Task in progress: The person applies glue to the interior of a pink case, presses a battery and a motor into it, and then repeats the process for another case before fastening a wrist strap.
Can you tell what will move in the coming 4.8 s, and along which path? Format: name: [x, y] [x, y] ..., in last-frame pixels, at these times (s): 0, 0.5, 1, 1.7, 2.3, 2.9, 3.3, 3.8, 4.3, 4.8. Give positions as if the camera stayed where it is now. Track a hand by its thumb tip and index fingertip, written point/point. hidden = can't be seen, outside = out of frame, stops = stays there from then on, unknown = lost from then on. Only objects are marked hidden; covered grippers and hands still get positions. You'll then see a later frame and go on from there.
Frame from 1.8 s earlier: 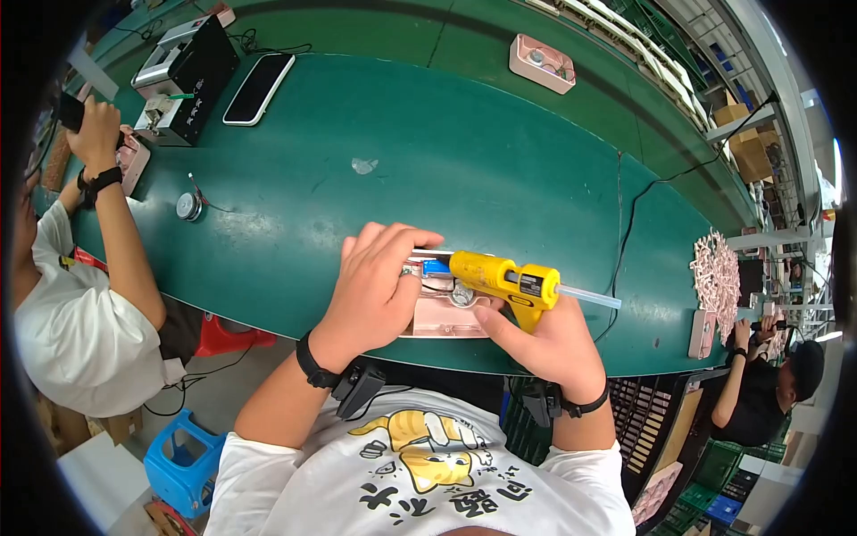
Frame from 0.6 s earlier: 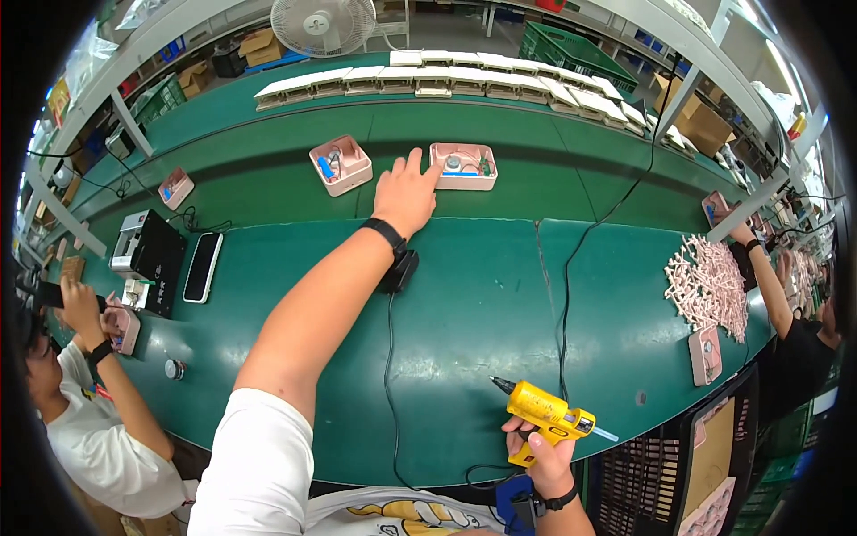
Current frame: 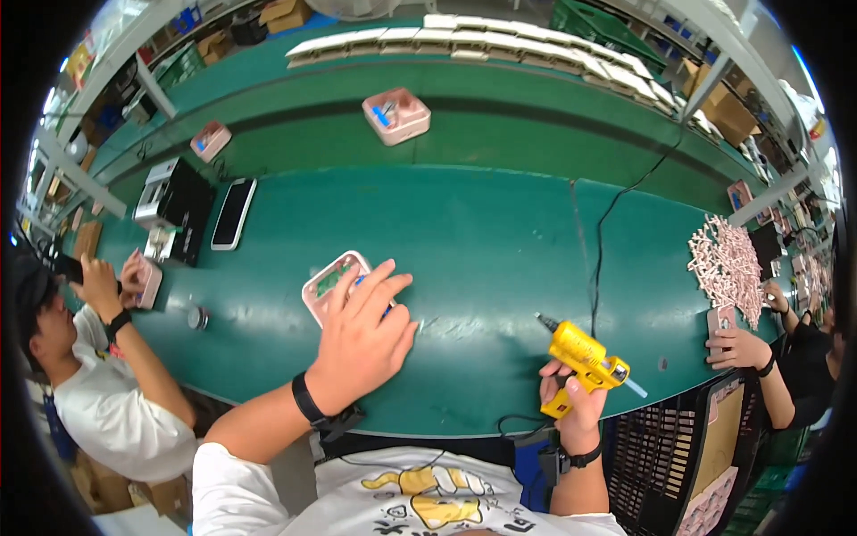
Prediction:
yellow hot glue gun: [585, 360] [593, 357] [565, 361] [464, 363] [436, 358] [478, 362] [490, 364] [483, 366] [485, 380] [435, 371]
pink plastic case: [343, 291] [368, 357] [368, 376] [368, 376] [368, 376] [368, 376] [368, 376] [374, 375] [371, 374] [366, 377]
blue cylindrical battery: [499, 131] [499, 131] [401, 333] [364, 300] [385, 311] [405, 335] [412, 345] [413, 347] [412, 349] [496, 114]
left hand: [411, 328]/[398, 315] [359, 326]/[355, 310] [369, 353]/[364, 338] [350, 333]/[341, 319] [346, 335]/[341, 318] [364, 345]/[359, 333] [380, 359]/[368, 350] [374, 350]/[377, 336] [374, 352]/[381, 340] [354, 364]/[380, 339]
right hand: [565, 382]/[562, 368] [577, 376]/[574, 362] [549, 386]/[548, 363] [450, 390]/[445, 364] [420, 387]/[422, 364] [454, 382]/[459, 360] [467, 389]/[470, 363] [457, 387]/[467, 368] [457, 404]/[471, 389] [413, 400]/[425, 390]

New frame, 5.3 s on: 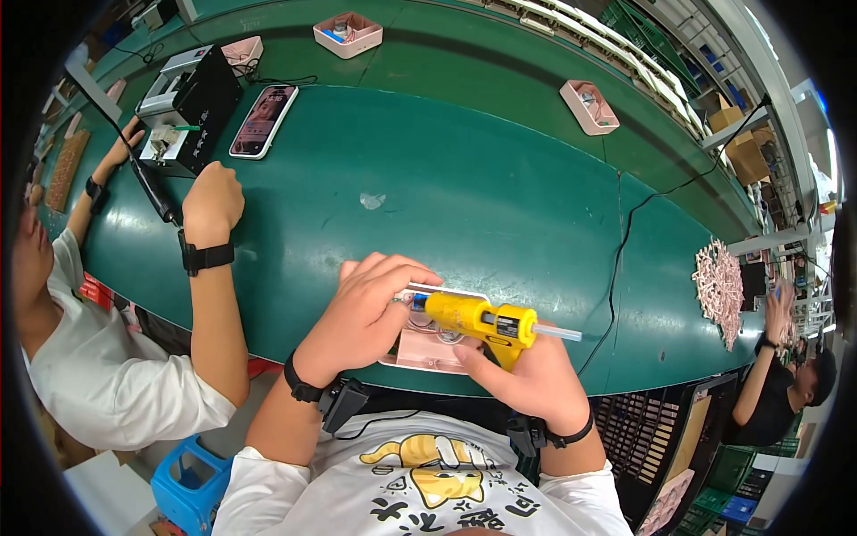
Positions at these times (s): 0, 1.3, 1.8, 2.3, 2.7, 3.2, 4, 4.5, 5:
yellow hot glue gun: [485, 323] [585, 341] [602, 336] [602, 332] [590, 330] [596, 334] [526, 334] [561, 340] [567, 344]
pink plastic case: [434, 330] [662, 163] stops
pink plastic case: [348, 35] [382, 43] [530, 186] [504, 327] [502, 328] [479, 339] stops
blue cylindrical battery: [333, 36] [333, 36] [333, 36] [333, 36] [440, 290] [436, 296] [435, 257] [462, 282] [476, 309]
left hand: [394, 311]/[430, 287] [392, 70]/[377, 38] [494, 217]/[480, 189] [445, 348]/[437, 338] [472, 321]/[461, 310] [462, 322]/[461, 304] [446, 287]/[440, 270] [461, 301]/[461, 279] [474, 322]/[474, 300]
right hand: [464, 350]/[469, 330] [570, 355]/[563, 347] [592, 350]/[580, 342] [598, 349]/[582, 338] [584, 347]/[574, 333] [582, 352]/[575, 340] [510, 355]/[508, 337] [539, 364]/[537, 336] [544, 360]/[546, 340]

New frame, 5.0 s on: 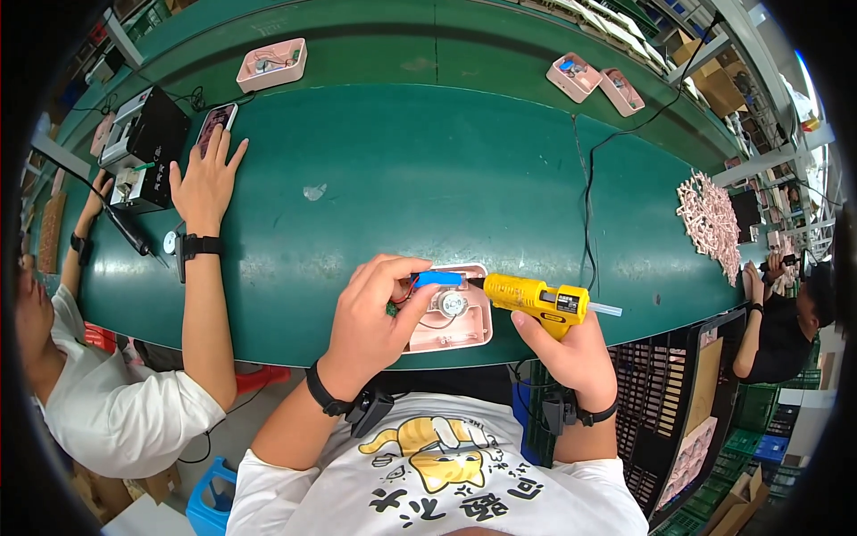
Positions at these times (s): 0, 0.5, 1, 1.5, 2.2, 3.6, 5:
yellow hot glue gun: [538, 300] [543, 303] [536, 295] [537, 301] [488, 304] [582, 289] [582, 284]
pink plastic case: [441, 308] [441, 308] [438, 307] [438, 308] [434, 312] [594, 73] [594, 73]
pink plastic case: [272, 64] [272, 64] [272, 64] [272, 64] [272, 64] [272, 64] [405, 249]
blue cylindrical battery: [438, 279] [444, 279] [442, 279] [441, 279] [588, 62] stops
left hand: [431, 291]/[425, 269] [427, 291]/[418, 275] [419, 284]/[422, 267] [416, 284]/[421, 270] [400, 302]/[422, 269] [438, 117]/[436, 87] [381, 235]/[383, 221]
right hand: [515, 320]/[517, 299] [522, 326]/[520, 301] [514, 318]/[517, 293] [513, 327]/[517, 299] [469, 331]/[473, 311] [567, 310]/[561, 296] [572, 299]/[564, 291]

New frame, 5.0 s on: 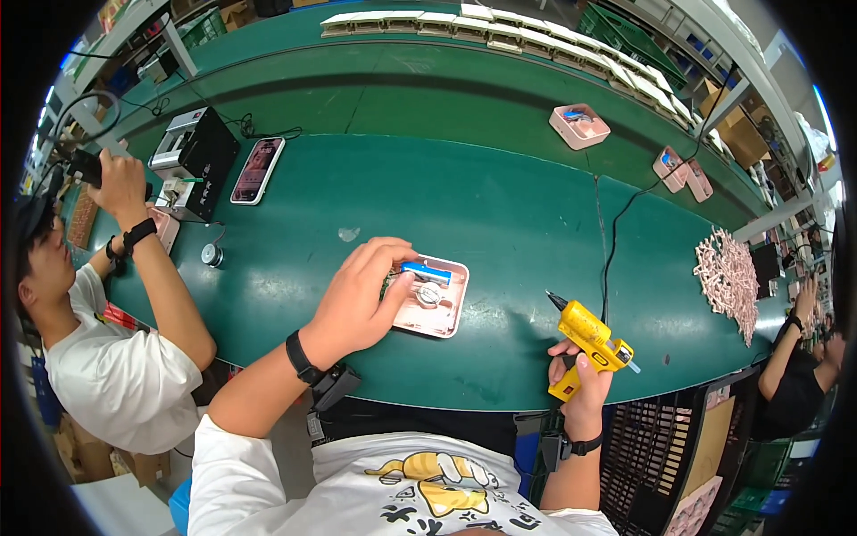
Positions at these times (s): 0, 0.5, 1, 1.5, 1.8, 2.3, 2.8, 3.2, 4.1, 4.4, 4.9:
yellow hot glue gun: [591, 340] [584, 340] [580, 341] [497, 326] [471, 317] [524, 331] [527, 334] [535, 333] [527, 339] [528, 342] [494, 323]
pink plastic case: [423, 295] [434, 324] [431, 331] stops
blue cylindrical battery: [426, 271] [434, 298] [432, 300] [401, 288] [404, 280] [428, 298] [436, 307] [438, 308] [438, 308] [437, 305] [430, 305]
left hand: [405, 280]/[408, 267] [418, 309]/[409, 297] [416, 317]/[410, 304] [404, 304]/[388, 288] [402, 301]/[392, 284] [418, 306]/[419, 288] [428, 310]/[419, 301] [422, 303]/[414, 291] [414, 303]/[430, 293] [412, 302]/[428, 291] [402, 315]/[431, 290]
right hand: [579, 355]/[573, 346] [570, 355]/[566, 340] [560, 359]/[557, 347] [483, 349]/[477, 325] [454, 342]/[457, 321] [501, 353]/[503, 331] [505, 352]/[507, 330] [511, 353]/[514, 327] [503, 355]/[506, 333] [502, 363]/[509, 348] [469, 354]/[469, 330]

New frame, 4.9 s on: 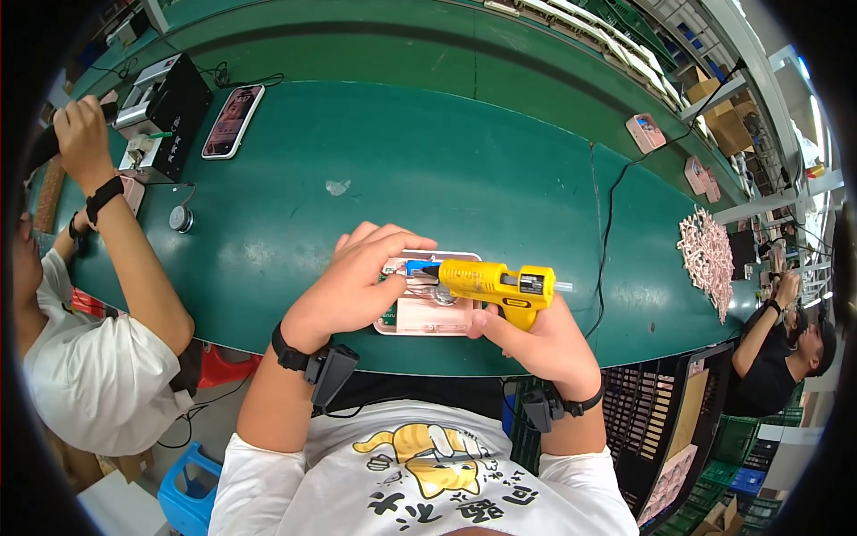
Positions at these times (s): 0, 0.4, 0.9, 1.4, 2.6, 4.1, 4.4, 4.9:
yellow hot glue gun: [499, 287] [492, 290] [485, 287] [522, 224] [585, 196] [550, 206] [558, 208] [544, 210]
pink plastic case: [428, 293] [431, 295] [429, 296] [426, 291] [558, 80] stops
left hand: [398, 278]/[430, 251] [394, 282]/[429, 251] [394, 274]/[429, 248] [380, 265]/[407, 238] [442, 219]/[448, 200] [516, 295]/[512, 271] [515, 295]/[514, 274] [493, 284]/[499, 276]
right hand: [475, 319]/[472, 294] [466, 319]/[467, 292] [465, 321]/[464, 288] [525, 247]/[500, 241] [592, 209]/[571, 205] [532, 240]/[533, 217] [539, 239]/[536, 219] [519, 238]/[516, 216]

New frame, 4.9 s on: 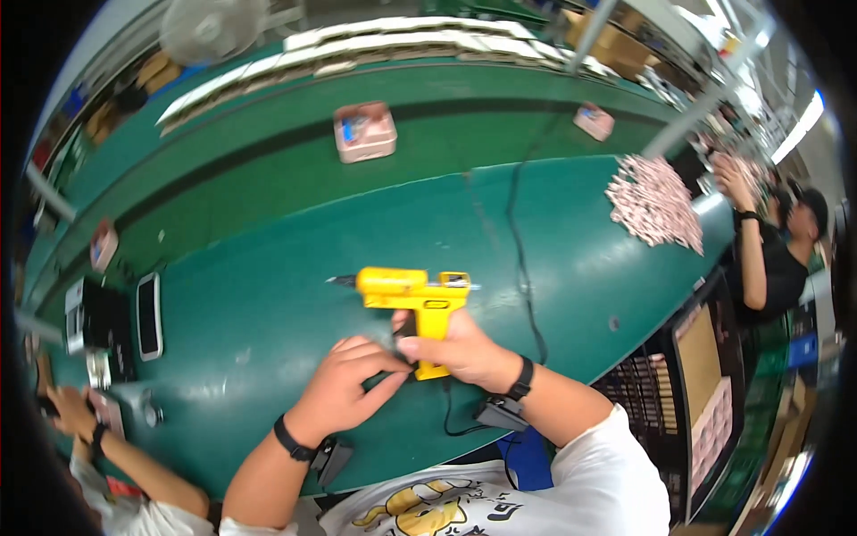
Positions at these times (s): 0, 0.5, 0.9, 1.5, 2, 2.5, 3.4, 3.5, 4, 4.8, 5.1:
yellow hot glue gun: [415, 295] [393, 295] [393, 290] [401, 281] [406, 275] [406, 276] [406, 275] [406, 277] [405, 279] [446, 260] [439, 262]
pink plastic case: [103, 245] [103, 245] [103, 245] [103, 245] [103, 245] [103, 245] [103, 245] [103, 245] [103, 245] [103, 245] [155, 207]
left hand: [400, 387]/[403, 378] [379, 386]/[364, 388] [373, 384]/[346, 391] [373, 382]/[346, 391] [375, 385]/[348, 392] [377, 385]/[350, 393] [376, 385]/[350, 392] [377, 386]/[352, 393] [378, 385]/[353, 392] [301, 263]/[283, 272] [179, 215]/[158, 203]
right hand: [397, 342]/[391, 314] [379, 336]/[371, 306] [379, 329]/[373, 309] [389, 303]/[381, 301] [395, 295]/[387, 299] [399, 297]/[386, 301] [400, 296]/[386, 300] [400, 297]/[386, 301] [402, 299]/[386, 301] [447, 280]/[434, 279] [442, 284]/[428, 283]

